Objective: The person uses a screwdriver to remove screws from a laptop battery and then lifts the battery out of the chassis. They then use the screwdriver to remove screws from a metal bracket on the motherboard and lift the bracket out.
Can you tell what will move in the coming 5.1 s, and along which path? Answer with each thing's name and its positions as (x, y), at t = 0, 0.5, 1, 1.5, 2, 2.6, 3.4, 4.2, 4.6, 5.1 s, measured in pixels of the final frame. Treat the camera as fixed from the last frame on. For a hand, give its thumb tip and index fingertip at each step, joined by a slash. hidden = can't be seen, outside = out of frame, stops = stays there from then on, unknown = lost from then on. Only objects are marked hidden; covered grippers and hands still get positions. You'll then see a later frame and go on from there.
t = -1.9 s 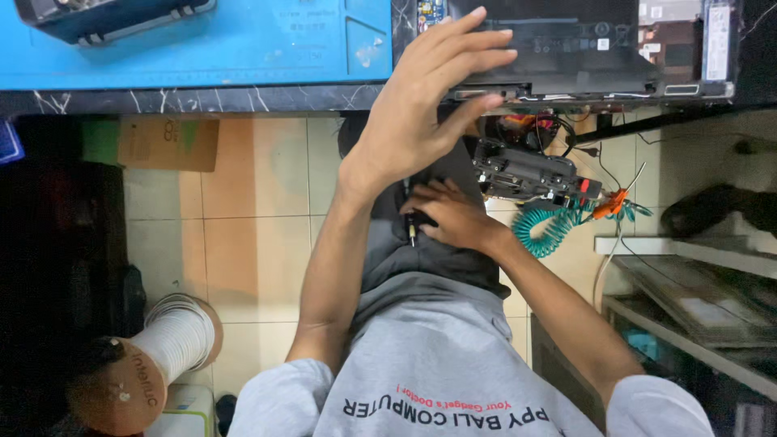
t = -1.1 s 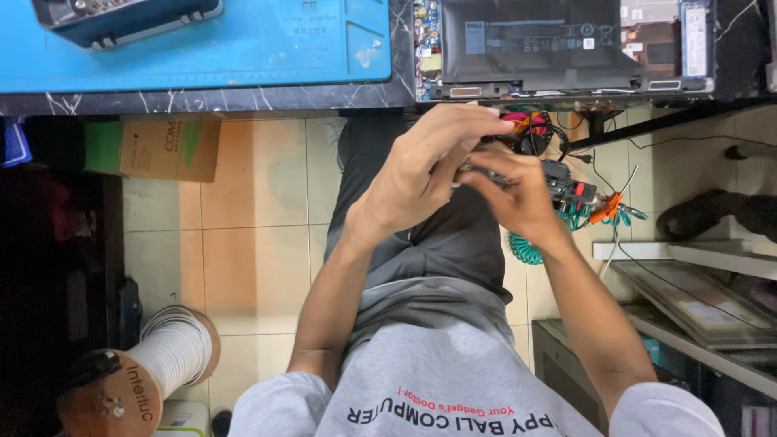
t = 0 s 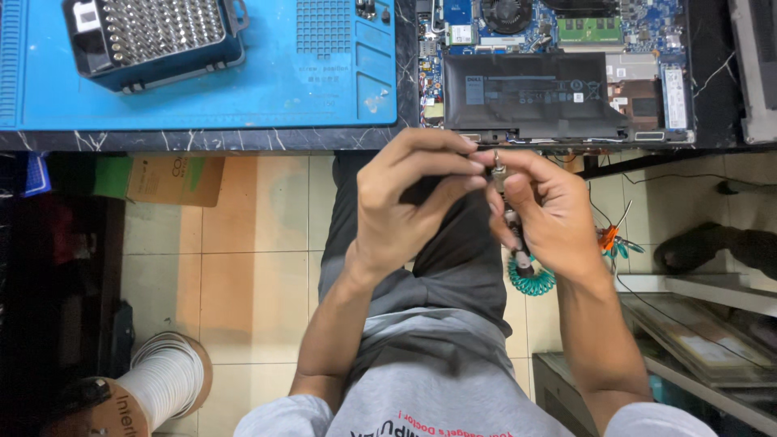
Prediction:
black and white precision screwdriver: (511, 218) (510, 220) (529, 188) (699, 120) outside (769, 115) (773, 115) (714, 117) (727, 115) (711, 102)
left hand: (477, 171)/(476, 166) (495, 184)/(487, 151) (478, 143)/(475, 132) (591, 130)/(591, 115) (606, 155)/(623, 121) (602, 141)/(623, 120) (597, 139)/(631, 125) (583, 138)/(627, 131) (594, 143)/(621, 118) (588, 144)/(620, 118)
right hand: (513, 178)/(481, 159) (534, 153)/(487, 162) (517, 208)/(510, 166) (705, 118)/(776, 64) (775, 96)/outside (760, 92)/outside (769, 88)/outside (704, 103)/(764, 87) (730, 89)/(733, 82) (728, 130)/(735, 58)

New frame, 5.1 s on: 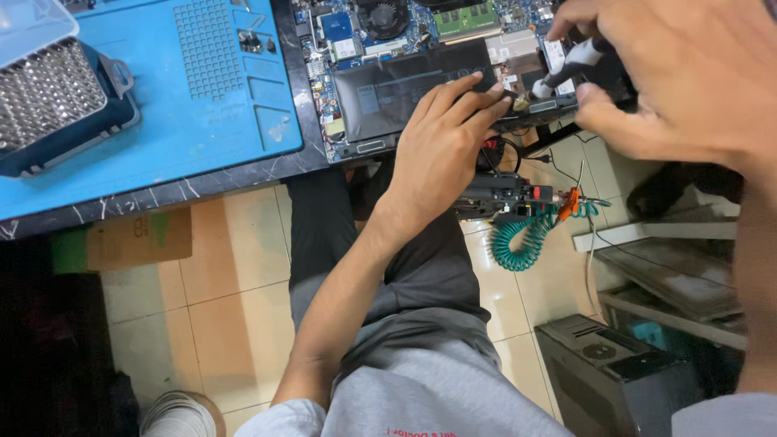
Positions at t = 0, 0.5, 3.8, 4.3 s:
black and white precision screwdriver: (568, 67) (581, 61) (577, 52) (584, 51)
left hand: (485, 127)/(503, 97) (468, 131)/(474, 102) (416, 129)/(480, 82) (481, 130)/(480, 73)
right hand: (589, 90)/(575, 23) (609, 74)/(586, 32) (559, 58)/(585, 27) (592, 56)/(581, 8)

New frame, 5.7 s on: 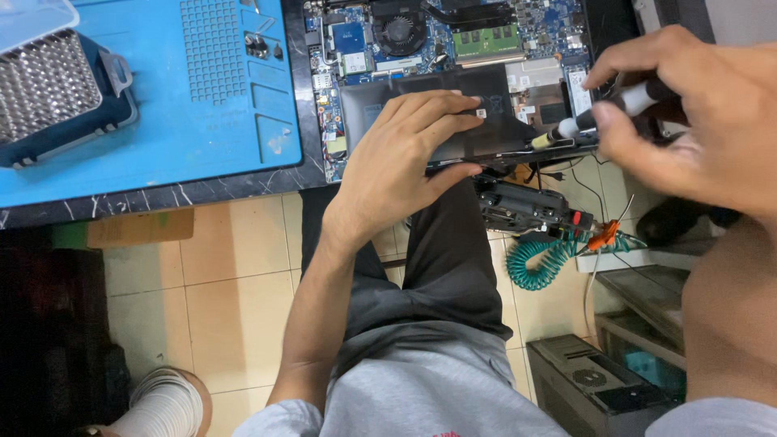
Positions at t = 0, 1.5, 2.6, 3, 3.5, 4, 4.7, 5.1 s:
black and white precision screwdriver: (600, 115) (514, 156) (699, 157) (715, 166) (710, 159) (681, 129) (681, 104) (683, 105)
left hand: (480, 171)/(480, 120) (382, 157)/(376, 151) (514, 173)/(517, 148) (577, 166)/(587, 126) (566, 160)/(589, 131) (568, 159)/(586, 125) stops
right hand: (602, 121)/(599, 76) (531, 169)/(579, 156) (729, 153)/(729, 192) (749, 155)/outside (738, 141)/outside (649, 130)/(698, 109) (695, 116)/(691, 52) (683, 105)/(688, 59)

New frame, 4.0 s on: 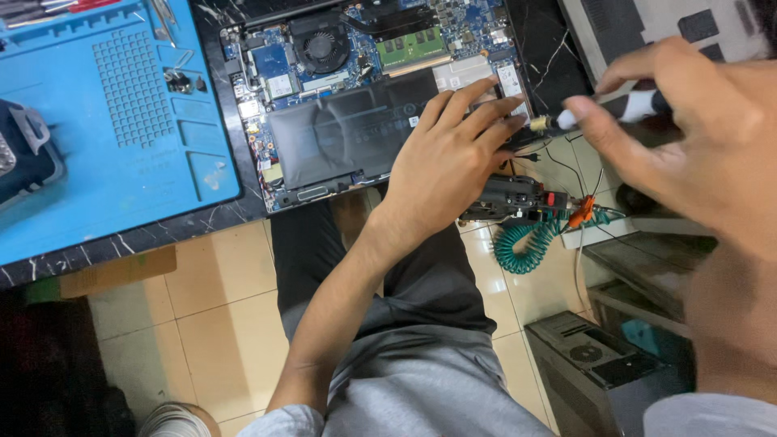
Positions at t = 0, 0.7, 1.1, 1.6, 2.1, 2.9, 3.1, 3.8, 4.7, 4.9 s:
black and white precision screwdriver: (603, 112) (600, 86) (602, 87) (612, 83) (607, 84) (607, 92) (604, 92) (619, 90) (519, 143) (503, 156)
left hand: (509, 151)/(520, 116) (511, 154)/(520, 111) (510, 153)/(520, 112) (510, 158)/(521, 111) (509, 157)/(520, 112) (509, 158)/(520, 111) (511, 157)/(520, 110) (513, 150)/(521, 112) (363, 146)/(364, 145) (382, 153)/(386, 153)
right hand: (573, 117)/(616, 90) (614, 97)/(601, 33) (601, 88)/(600, 40) (601, 106)/(600, 41) (603, 114)/(610, 52) (625, 106)/(612, 47) (621, 93)/(617, 45) (613, 87)/(648, 50) (555, 156)/(594, 144) (526, 176)/(572, 162)

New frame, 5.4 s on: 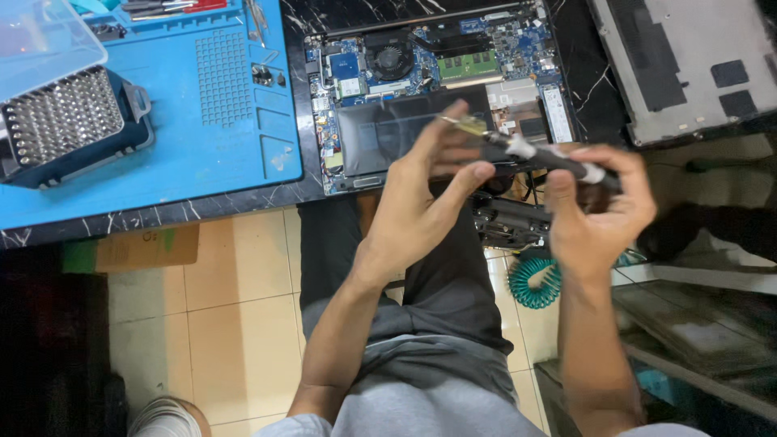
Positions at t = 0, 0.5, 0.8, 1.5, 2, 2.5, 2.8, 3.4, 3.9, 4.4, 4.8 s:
black and white precision screwdriver: (540, 155) (482, 156) (511, 149) (509, 146) (507, 145) (529, 145) (578, 161) (496, 129) (509, 114) (512, 128) (531, 129)
M.2 SSD with white label: (556, 115) (556, 115) (555, 113) (554, 111) (556, 111) (664, 81) (701, 41) (690, 47) stops
left hand: (490, 169)/(475, 111) (498, 136)/(500, 145) (537, 136)/(524, 144) (537, 137)/(498, 159) (535, 137)/(496, 159) (558, 140)/(507, 166) (610, 155)/(554, 178) (514, 116)/(501, 122) (420, 145)/(389, 115) (399, 163)/(328, 139) (394, 164)/(333, 140)
right hand: (552, 174)/(572, 162) (556, 117)/(566, 113) (535, 121)/(569, 119) (543, 121)/(570, 122) (546, 122)/(573, 121) (651, 92)/(677, 93) (689, 53)/(722, 66) (510, 147)/(515, 111) (502, 135)/(502, 131) (480, 159)/(510, 164) (476, 162)/(508, 163)

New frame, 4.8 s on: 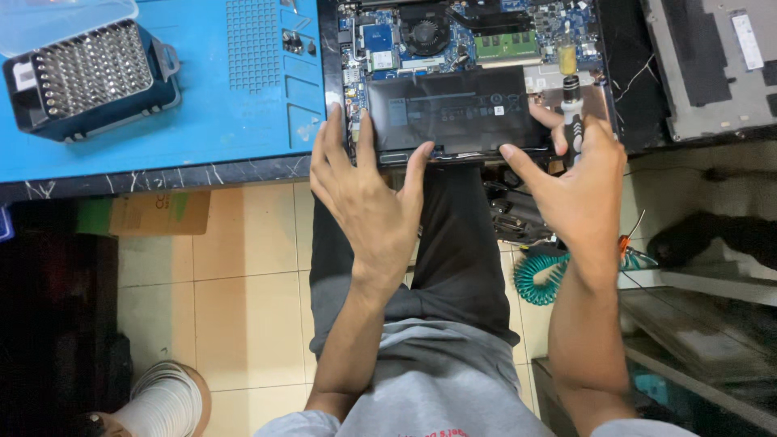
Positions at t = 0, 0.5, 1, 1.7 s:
black and white precision screwdriver: (573, 115) (572, 83) (534, 47) (432, 28)
left hand: (428, 142)/(368, 113) (441, 139)/(404, 104) (423, 109)/(369, 61) (407, 107)/(355, 63)
right hand: (510, 147)/(544, 149) (549, 96)/(553, 105) (518, 51)/(562, 20) (427, 7)/outside

